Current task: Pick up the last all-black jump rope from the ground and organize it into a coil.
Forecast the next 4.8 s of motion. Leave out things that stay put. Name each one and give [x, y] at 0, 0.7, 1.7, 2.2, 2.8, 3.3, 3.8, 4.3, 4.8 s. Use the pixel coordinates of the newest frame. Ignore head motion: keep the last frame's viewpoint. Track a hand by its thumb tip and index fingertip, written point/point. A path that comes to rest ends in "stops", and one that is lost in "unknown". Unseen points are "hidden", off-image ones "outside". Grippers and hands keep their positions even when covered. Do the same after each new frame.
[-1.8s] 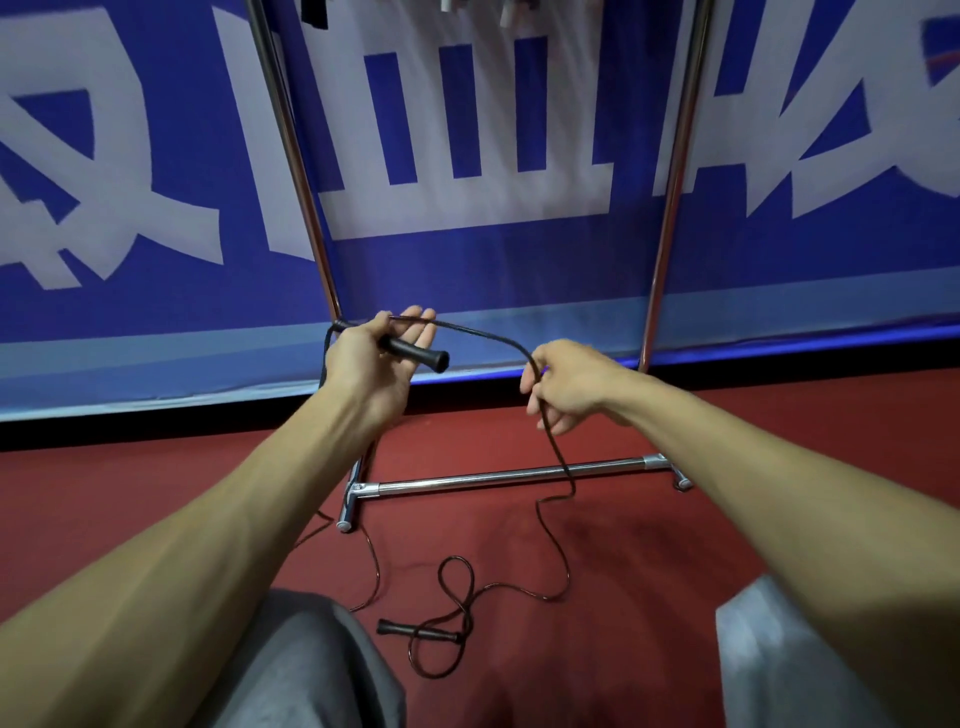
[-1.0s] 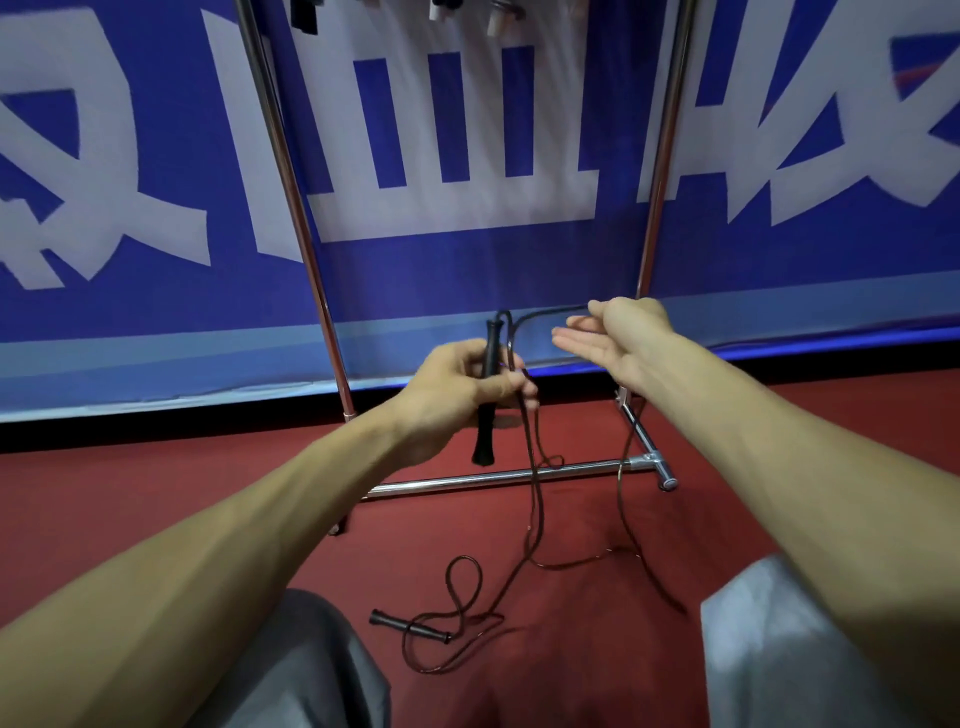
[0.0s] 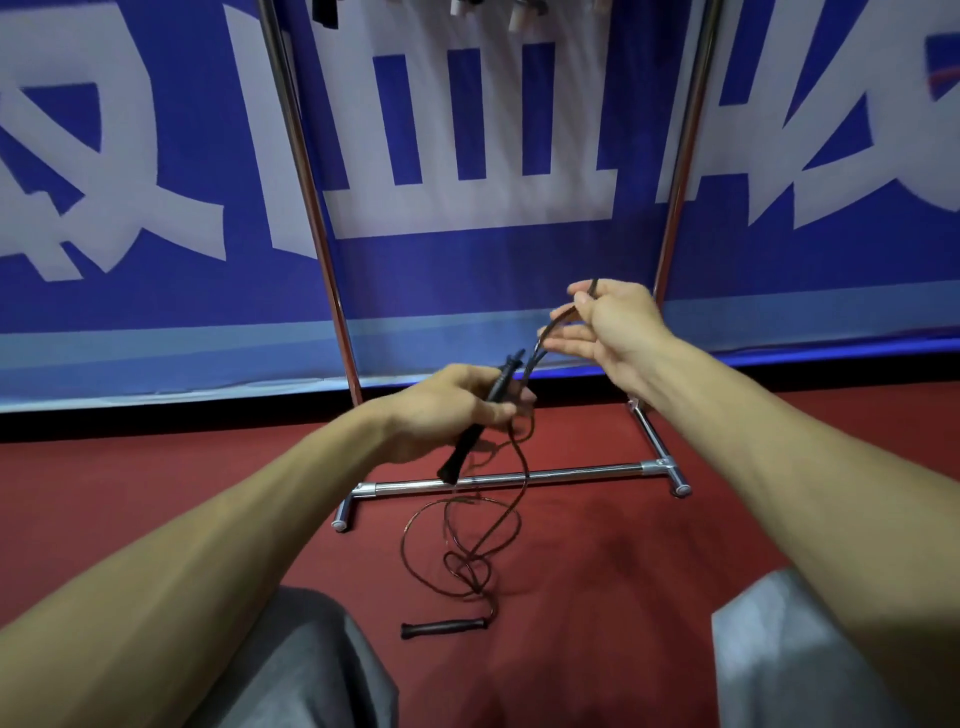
black jump rope: [483, 416] [447, 325] [506, 403] [436, 326] [497, 384] [498, 386] [446, 355] [495, 404] [508, 358]
left hand: [508, 411]/[526, 403] [459, 285]/[456, 274] [538, 390]/[541, 382] [451, 285]/[447, 280] [522, 375]/[537, 361] [534, 349]/[532, 354] [459, 303]/[467, 311] [528, 378]/[519, 394] [514, 368]/[487, 366]
right hand: [580, 296]/[567, 294] [550, 416]/[504, 423] [594, 294]/[589, 296] [550, 441]/[534, 433] [573, 298]/[549, 292] [559, 277]/[548, 296] [516, 383]/[512, 372] [544, 345]/[549, 335] [533, 294]/[557, 362]

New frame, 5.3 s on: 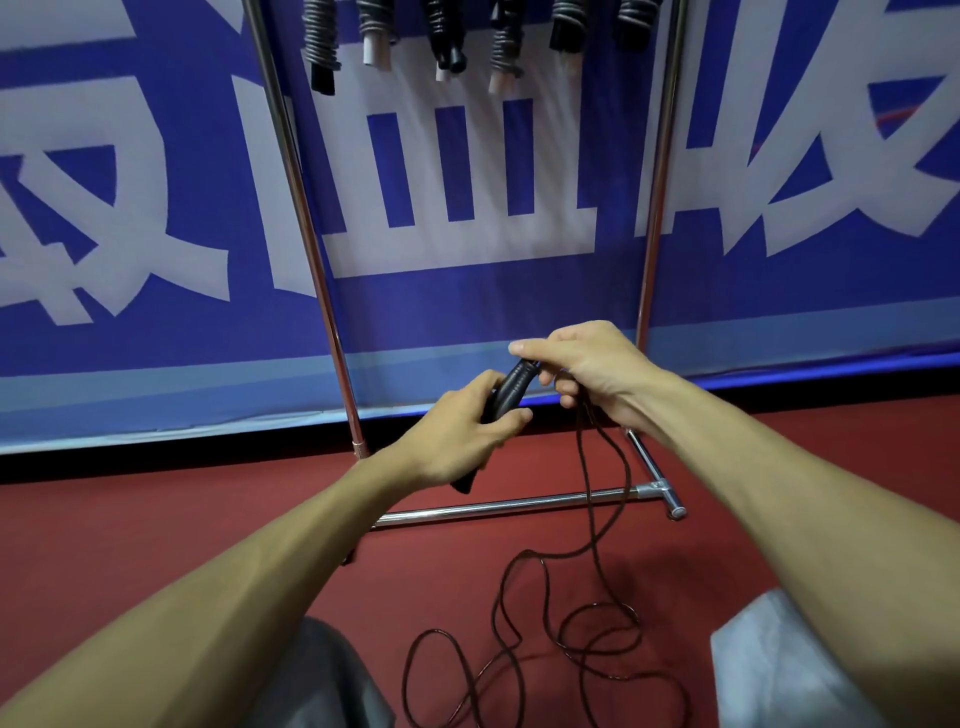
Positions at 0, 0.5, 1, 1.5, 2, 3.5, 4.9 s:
black jump rope: [506, 398] [521, 384] [459, 321] [377, 339] [416, 378] [459, 425] [466, 376]
left hand: [530, 409]/[514, 404] [537, 396]/[525, 416] [474, 330]/[469, 351] [402, 338]/[403, 350] [426, 392]/[411, 404] [459, 466]/[447, 436] [473, 404]/[459, 389]
right hand: [508, 347]/[531, 367] [548, 294]/[567, 331] [501, 340]/[519, 392] [460, 447]/[480, 470] [516, 394]/[517, 417] [500, 403]/[496, 411] [526, 466]/[531, 465]

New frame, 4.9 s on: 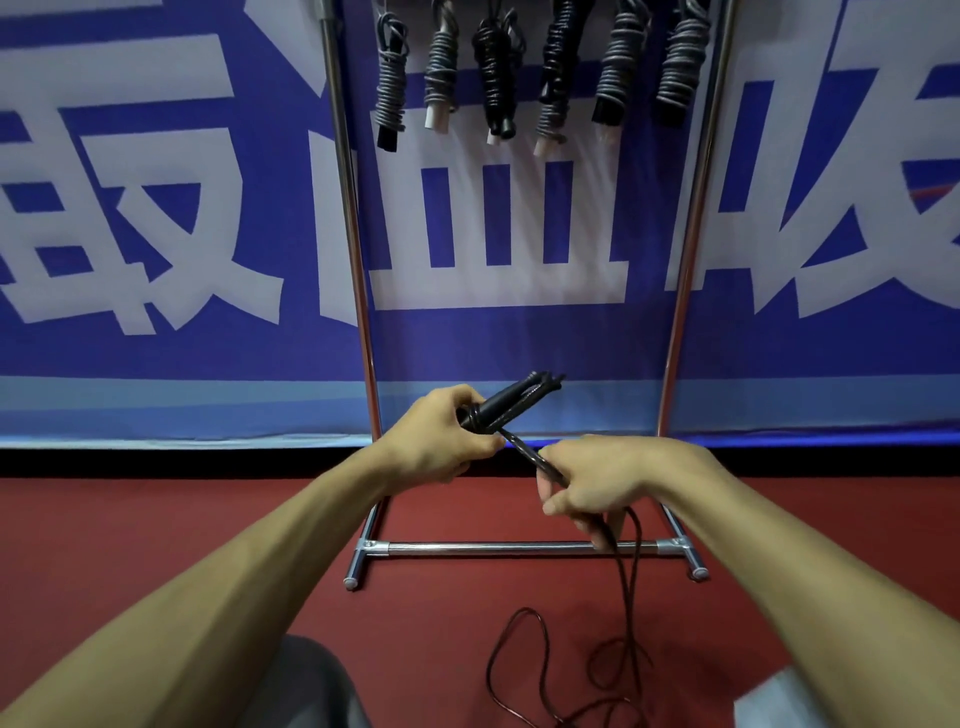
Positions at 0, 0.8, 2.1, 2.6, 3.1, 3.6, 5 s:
black jump rope: [495, 411] [516, 447] [491, 451] [549, 499] [502, 398] [496, 429] [471, 397]
left hand: [499, 439]/[487, 423] [529, 477]/[504, 457] [492, 464]/[479, 446] [568, 531]/[538, 505] [497, 395]/[502, 415] [498, 443]/[481, 431] [481, 414]/[482, 401]
right hand: [546, 504]/[551, 504] [547, 398]/[544, 425] [526, 466]/[518, 479] [546, 463]/[569, 437] [531, 441]/[528, 467] [548, 509]/[547, 493] [548, 495]/[536, 493]

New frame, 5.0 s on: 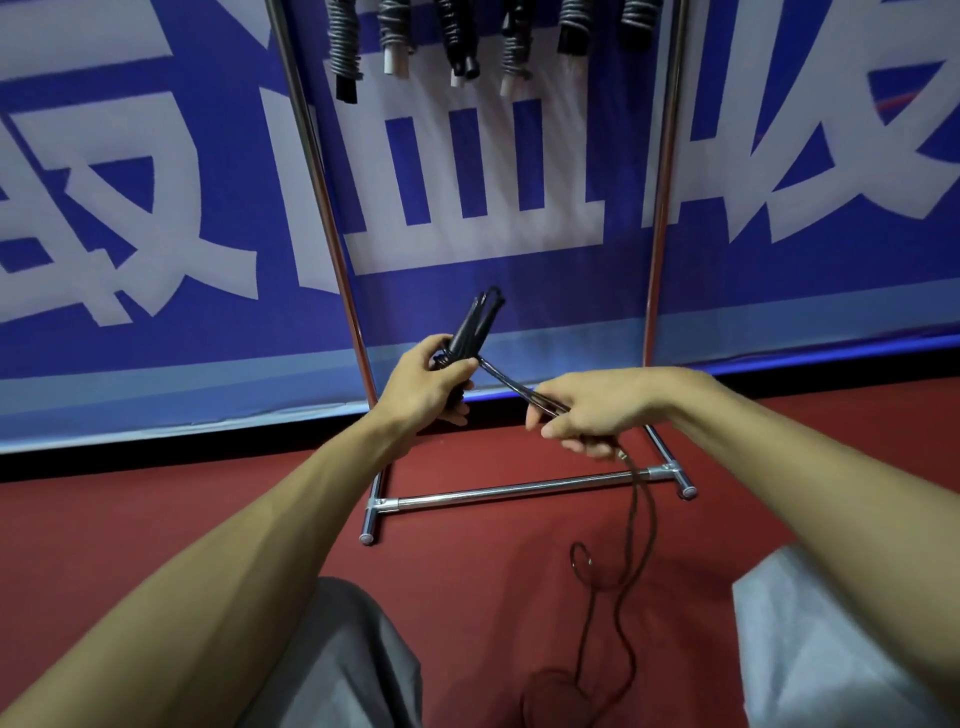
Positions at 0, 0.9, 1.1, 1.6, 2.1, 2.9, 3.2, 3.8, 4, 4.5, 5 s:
black jump rope: [465, 345] [536, 399] [510, 357] [461, 349] [530, 424] [491, 348] [477, 357] [530, 440] [538, 426] [500, 377] [501, 383]
left hand: [476, 361]/[475, 349] [552, 421]/[541, 413] [510, 374]/[510, 376] [473, 355]/[474, 344] [521, 444]/[539, 433] [506, 347]/[508, 355] [487, 360]/[476, 345] [529, 472]/[534, 427] [559, 450]/[557, 423] [522, 351]/[520, 323] [512, 396]/[498, 369]
right hand: [546, 428]/[535, 428] [549, 362]/[560, 377] [541, 370]/[545, 404] [531, 418]/[526, 420] [524, 379]/[535, 364] [528, 377]/[524, 392] [542, 415]/[522, 415] [526, 407]/[542, 403] [554, 393]/[579, 405] [551, 385]/[556, 404] [561, 446]/[563, 429]

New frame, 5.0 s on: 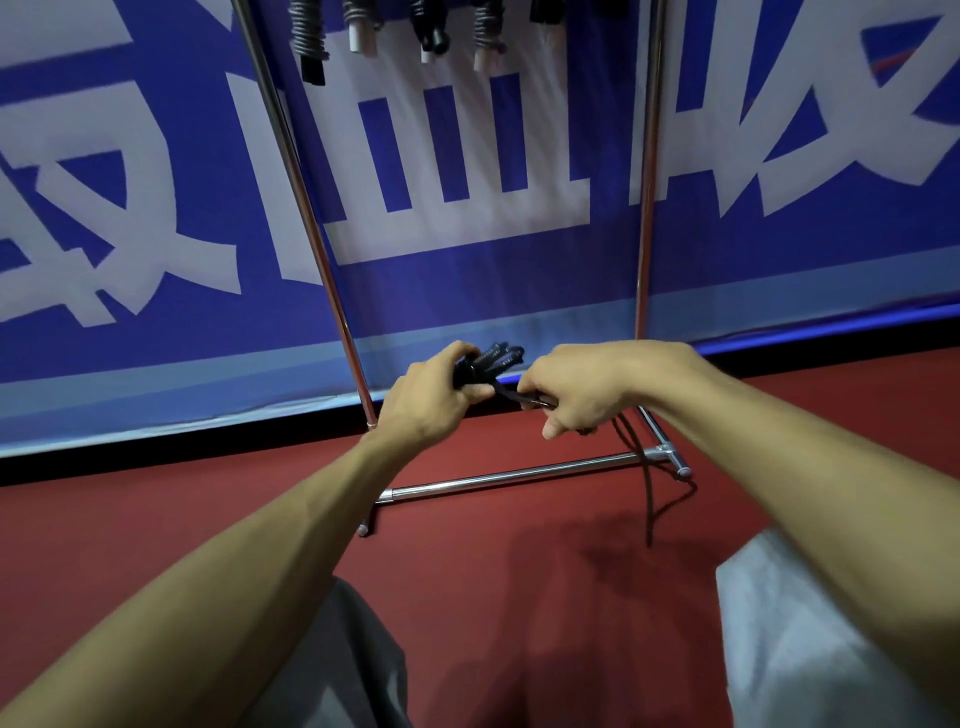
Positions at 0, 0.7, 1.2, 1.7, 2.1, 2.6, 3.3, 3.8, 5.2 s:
black jump rope: [477, 371] [518, 393] [471, 347] [480, 389] [502, 405] [489, 373] [452, 370] [505, 386] [449, 362]
left hand: [490, 384]/[477, 356] [542, 403]/[547, 388] [477, 315]/[487, 319] [497, 408]/[491, 379] [520, 429]/[524, 408] [490, 352]/[515, 354] [466, 376]/[465, 356] [525, 387]/[522, 400] [457, 309]/[477, 323]
right hand: [538, 433]/[541, 416] [526, 352]/[544, 350] [521, 379]/[534, 380] [508, 401]/[519, 412] [493, 367]/[537, 356] [556, 361]/[523, 348] [470, 401]/[493, 398] [482, 346]/[489, 346] [490, 330]/[485, 316]

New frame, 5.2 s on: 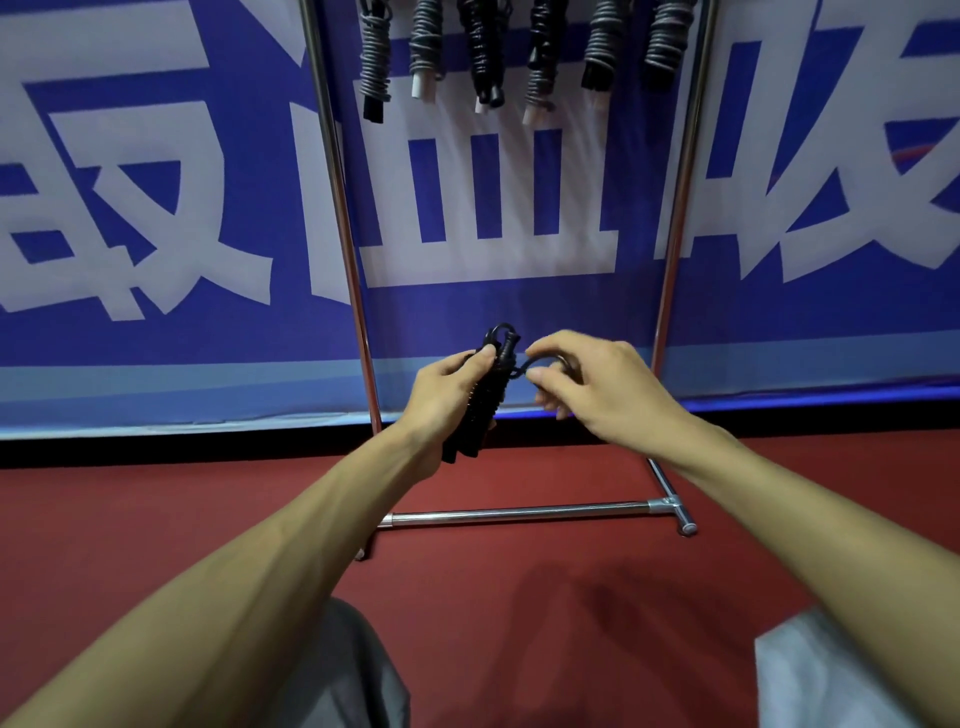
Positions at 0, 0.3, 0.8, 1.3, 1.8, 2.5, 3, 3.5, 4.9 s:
black jump rope: [483, 396] [488, 397] [483, 396] [506, 391] [503, 388] [517, 360] [509, 380] [490, 413] [405, 44]
left hand: [495, 346]/[512, 361] [502, 345]/[520, 365] [501, 349]/[511, 355] [523, 352]/[513, 333] [519, 356]/[509, 333] [536, 366]/[524, 319] [530, 396]/[526, 345] [502, 390]/[513, 374] outside
right hand: [527, 370]/[522, 356] [530, 351]/[529, 332] [539, 342]/[534, 340] [546, 353]/[555, 377] [543, 357]/[547, 348] [557, 344]/[551, 304] [552, 356]/[545, 363] [564, 311]/[549, 323] outside

